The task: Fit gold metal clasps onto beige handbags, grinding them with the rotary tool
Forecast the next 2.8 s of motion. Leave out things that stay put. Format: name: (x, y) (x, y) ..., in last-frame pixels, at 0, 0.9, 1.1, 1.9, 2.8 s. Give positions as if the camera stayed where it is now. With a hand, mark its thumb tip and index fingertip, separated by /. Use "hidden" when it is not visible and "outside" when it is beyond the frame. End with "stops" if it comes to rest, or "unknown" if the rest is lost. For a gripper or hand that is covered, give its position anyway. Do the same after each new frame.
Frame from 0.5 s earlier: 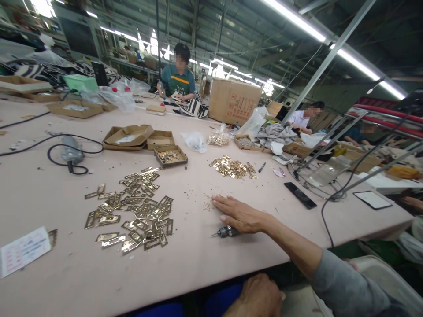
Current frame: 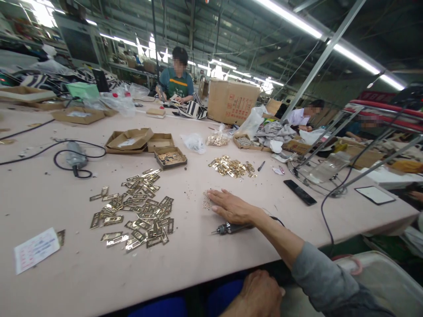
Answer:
grey corded rotary tool: (235, 227) (255, 228) (264, 237) (296, 248) (288, 257)
left hand: (281, 298)/(275, 299) (273, 312)/(271, 309) (273, 304)/(268, 304) (172, 220)/(169, 221) (177, 257)/(166, 250)
right hand: (213, 211)/(206, 195) (264, 220)/(255, 223) (265, 220)/(256, 221) (271, 218)/(262, 226) (273, 221)/(262, 224)

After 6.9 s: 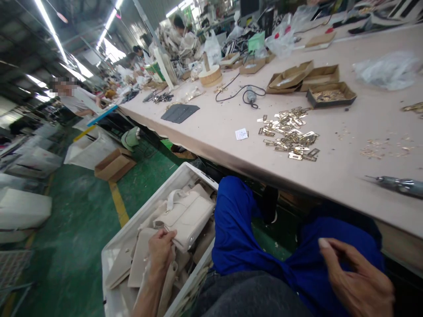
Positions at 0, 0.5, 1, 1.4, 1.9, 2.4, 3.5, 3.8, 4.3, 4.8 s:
beige handbag: (187, 217) (237, 222) (334, 258) (314, 290) (294, 315) (303, 313) (268, 235) (271, 236) (269, 236) (267, 236)
left hand: (178, 224)/(172, 234) (242, 242)/(236, 250) (289, 235)/(274, 219) (294, 202)/(304, 207) (299, 249)/(294, 224) (296, 263)/(298, 253) (259, 196)/(255, 192) (264, 210)/(259, 202) (261, 212)/(253, 206) (259, 212)/(252, 209)
right hand: (323, 245)/(328, 241) (246, 264)/(277, 246) outside/(417, 297) outside/(359, 309) outside unknown

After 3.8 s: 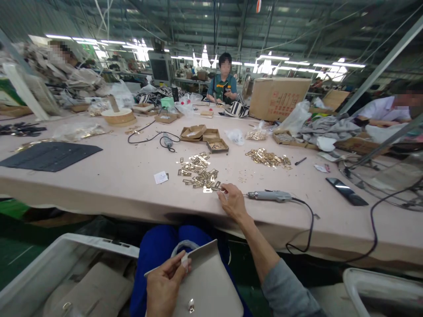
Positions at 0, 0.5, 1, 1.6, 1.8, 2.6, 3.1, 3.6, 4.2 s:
beige handbag: (202, 289) (200, 291) (199, 292) (200, 297) (202, 300) (239, 313) (243, 308) (243, 312) (247, 312)
gold slotted clasp frame: hidden (214, 189) (214, 194) (215, 201) (215, 201) (222, 206) (243, 261) (238, 271) (241, 274)
left hand: (190, 260)/(186, 253) (188, 265)/(181, 261) (187, 266)/(180, 266) (189, 267)/(183, 266) (194, 268)/(187, 266) (236, 265)/(228, 263) (241, 265)/(235, 262) (242, 268)/(240, 263) (243, 267)/(239, 264)
right hand: (220, 194)/(220, 191) (217, 193)/(216, 192) (218, 196)/(215, 195) (219, 203)/(219, 202) (220, 203)/(218, 201) (224, 208)/(223, 208) (241, 249)/(238, 246) (238, 259)/(235, 257) (240, 260)/(236, 259)

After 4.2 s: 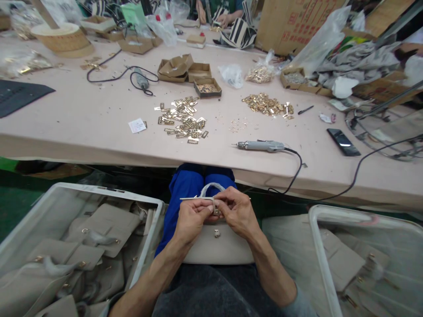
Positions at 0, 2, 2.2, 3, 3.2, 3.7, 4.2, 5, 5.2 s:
beige handbag: (217, 236) hidden hidden (222, 229) (222, 229) (222, 228) (222, 227) (224, 231) (224, 231)
gold slotted clasp frame: (216, 210) hidden hidden (223, 202) (223, 203) (223, 206) (223, 205) (221, 198) (222, 192)
gold clasp backing plate: hidden (280, 105) (265, 130) (228, 195) (222, 197) (221, 199) (222, 197) (221, 194) (222, 188)
right hand: (217, 200)/(213, 200) (282, 106)/(281, 109) (270, 131)/(267, 132) (230, 196)/(227, 193) (225, 197)/(221, 198) (222, 198)/(219, 199) (231, 207)/(221, 200) (228, 195)/(221, 198) (226, 188)/(224, 195)

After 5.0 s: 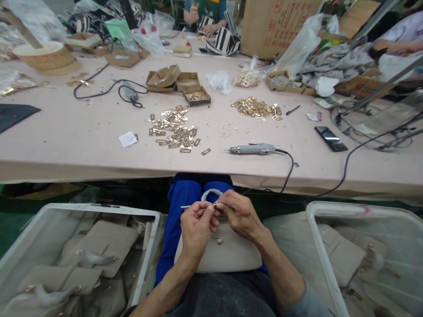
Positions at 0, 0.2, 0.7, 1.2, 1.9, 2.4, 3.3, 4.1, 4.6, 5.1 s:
beige handbag: (220, 243) (220, 243) (220, 241) (220, 241) (219, 242) (218, 242) (208, 234) (207, 241) stops
gold slotted clasp frame: (215, 209) (217, 202) (217, 203) (216, 203) (217, 196) (216, 196) (202, 188) (200, 189) (204, 193) (203, 194)
gold clasp backing plate: (215, 204) (216, 198) (217, 198) (216, 200) (218, 193) (217, 193) (205, 150) (203, 167) (203, 188) (202, 191)
left hand: (216, 205)/(214, 206) (217, 202)/(218, 196) (217, 196)/(217, 198) (216, 196)/(215, 200) (221, 199)/(222, 196) (221, 196)/(218, 196) (204, 188)/(206, 191) (203, 188)/(207, 192) (206, 192)/(210, 189) (204, 194)/(211, 189)
right hand: (222, 205)/(216, 209) (219, 198)/(218, 205) (220, 196)/(218, 203) (218, 197)/(219, 205) (220, 187)/(220, 197) (217, 188)/(218, 196) (207, 156)/(205, 156) (203, 167)/(202, 166) (202, 183)/(202, 184) (203, 185)/(204, 186)

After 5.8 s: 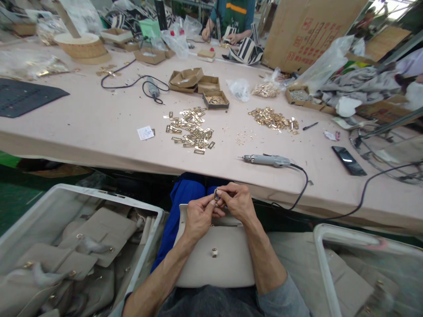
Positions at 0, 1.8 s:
beige handbag: (215, 250) (223, 229)
right hand: (217, 190)/(216, 191) (266, 148)/(294, 156)

